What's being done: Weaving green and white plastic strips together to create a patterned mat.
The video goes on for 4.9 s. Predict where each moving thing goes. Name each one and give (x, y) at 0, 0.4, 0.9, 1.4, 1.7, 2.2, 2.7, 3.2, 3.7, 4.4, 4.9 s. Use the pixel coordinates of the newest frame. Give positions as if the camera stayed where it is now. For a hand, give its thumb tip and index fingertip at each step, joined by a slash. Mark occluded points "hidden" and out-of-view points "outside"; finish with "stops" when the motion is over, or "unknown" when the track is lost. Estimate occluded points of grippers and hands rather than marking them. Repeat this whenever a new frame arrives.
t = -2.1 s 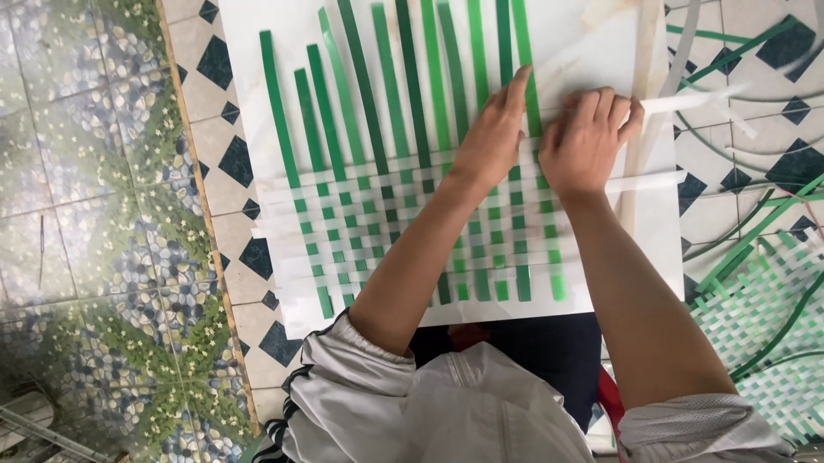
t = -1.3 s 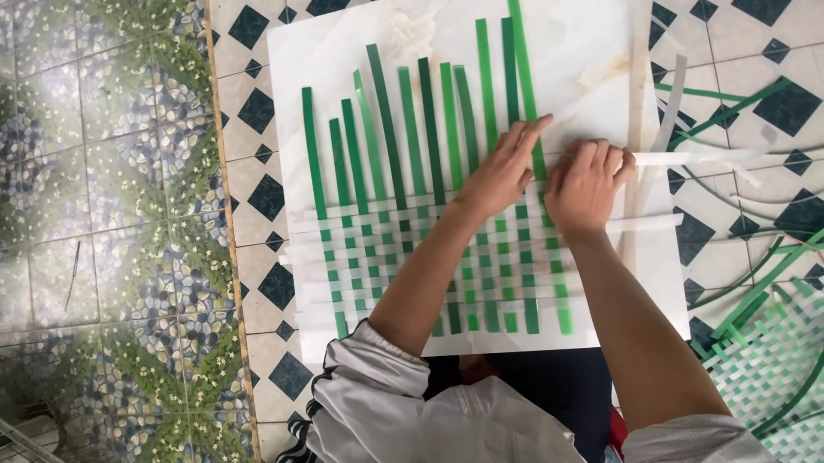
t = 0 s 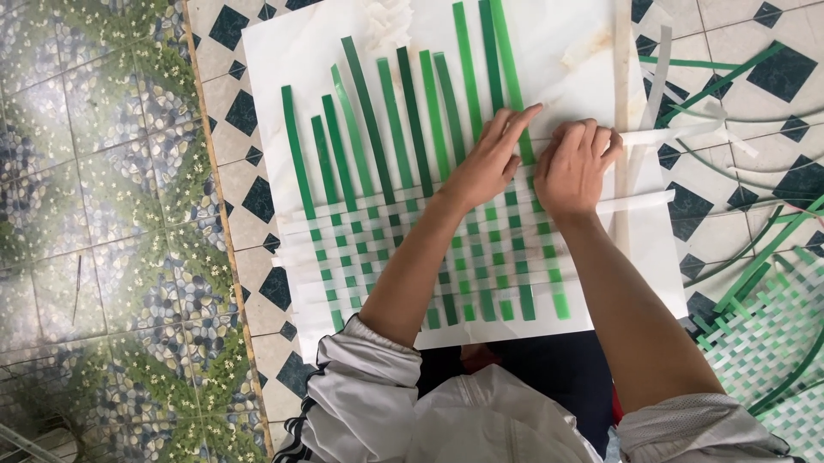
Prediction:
translucent white plastic strip: (623, 139) (622, 139) (621, 140) (621, 142) (622, 144) (623, 143) (622, 141) (623, 141) (619, 137) (603, 140) (590, 148)
left hand: (513, 158)/(541, 106) (506, 165)/(539, 108) (506, 170)/(539, 113) (504, 165)/(534, 113) (504, 163)/(527, 114) (505, 164)/(526, 115) (500, 155)/(517, 112) (502, 153)/(520, 123) (519, 203)/(514, 165) (512, 203)/(503, 168) (488, 205)/(477, 158)
right hand: (557, 146)/(560, 140) (557, 146)/(560, 139) (559, 146)/(562, 139) (561, 146)/(563, 138) (559, 148)/(561, 141) (558, 148)/(562, 140) (560, 145)/(562, 141) (549, 149)/(555, 138) (548, 145)/(552, 136) (566, 128)/(556, 125) (505, 193)/(498, 167)

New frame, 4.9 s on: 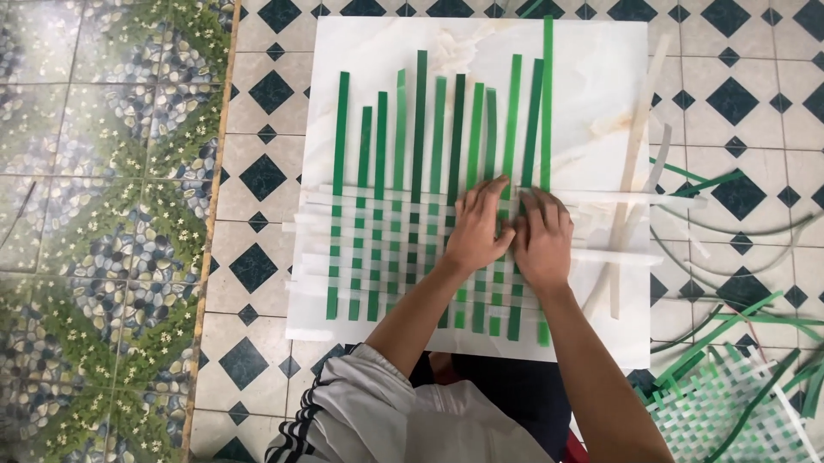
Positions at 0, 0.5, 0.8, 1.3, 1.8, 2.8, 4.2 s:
left hand: (505, 224)/(511, 179) (510, 208)/(484, 170) (496, 189)/(486, 156) (498, 171)/(492, 150) (480, 210)/(497, 167) (484, 194)/(513, 159) (486, 181)/(498, 136)

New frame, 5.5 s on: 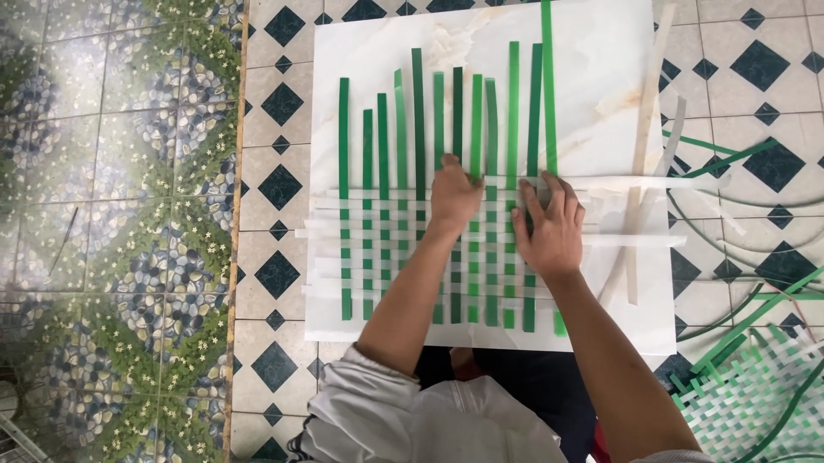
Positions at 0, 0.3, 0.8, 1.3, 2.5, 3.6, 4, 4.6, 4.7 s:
left hand: (480, 182)/(457, 162) (485, 181)/(457, 168) (486, 181)/(453, 163) (484, 182)/(450, 161) (461, 178)/(461, 169) (471, 171)/(466, 162) (458, 161)/(455, 162) (456, 148)/(457, 155) (456, 149)/(457, 156)

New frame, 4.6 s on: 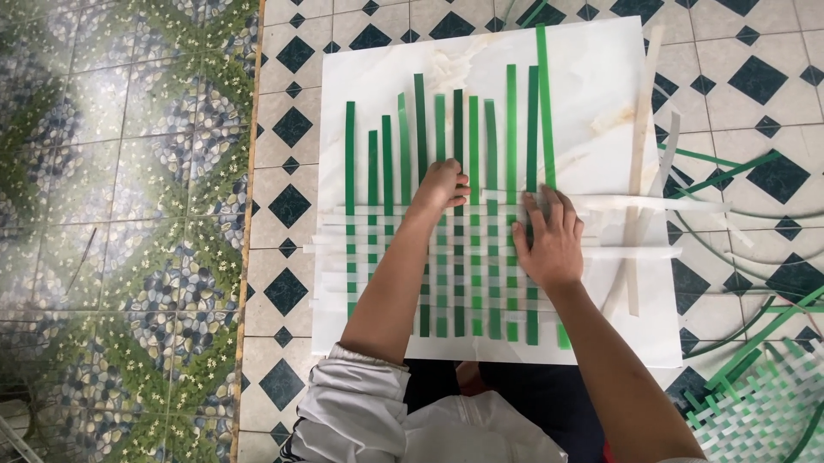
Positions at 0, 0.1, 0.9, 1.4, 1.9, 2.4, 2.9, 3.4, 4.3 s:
translucent white plastic strip: (594, 201) (594, 201) (586, 199) (573, 196) stops
right hand: (516, 224)/(527, 197) (516, 224)/(527, 196) (501, 216)/(524, 191) (467, 221)/(481, 190) (469, 222)/(482, 192) stops

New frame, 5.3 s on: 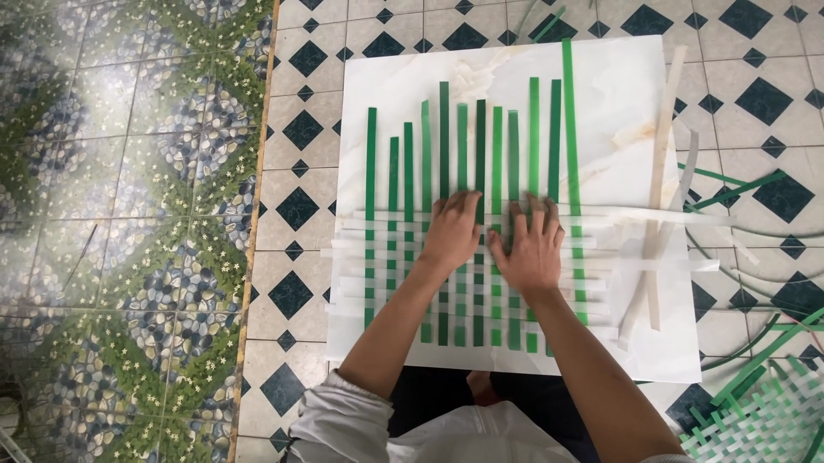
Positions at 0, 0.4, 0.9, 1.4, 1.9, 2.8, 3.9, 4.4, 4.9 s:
left hand: (473, 223)/(480, 193) (476, 234)/(482, 209) (479, 231)/(481, 208) (483, 214)/(490, 185) (484, 229)/(505, 166) (484, 224)/(510, 159) (494, 185)/(487, 144) (493, 181)/(476, 150) (496, 179)/(472, 155)

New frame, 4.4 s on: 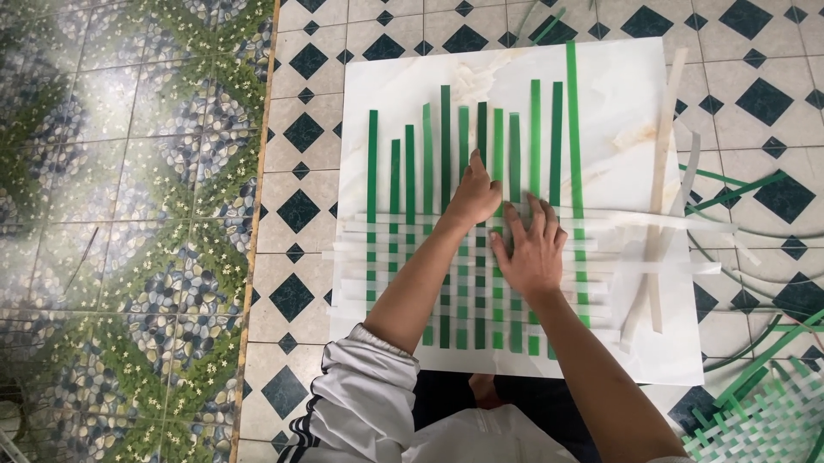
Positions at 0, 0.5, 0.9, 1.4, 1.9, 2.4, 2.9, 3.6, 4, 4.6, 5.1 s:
translucent white plastic strip: (597, 215) (597, 214) (599, 213) (596, 212) (591, 212) (581, 209) (579, 207) (579, 209) (578, 210) (584, 215) (602, 207)
left hand: (493, 184)/(475, 153) (496, 182)/(472, 158) (494, 187)/(477, 156) (487, 247)/(496, 213) (487, 248)/(482, 210) (486, 245)/(465, 202) (486, 247)/(468, 201) (485, 245)/(467, 199) (485, 247)/(464, 199) (467, 168)/(465, 148) (469, 113)/(477, 79)

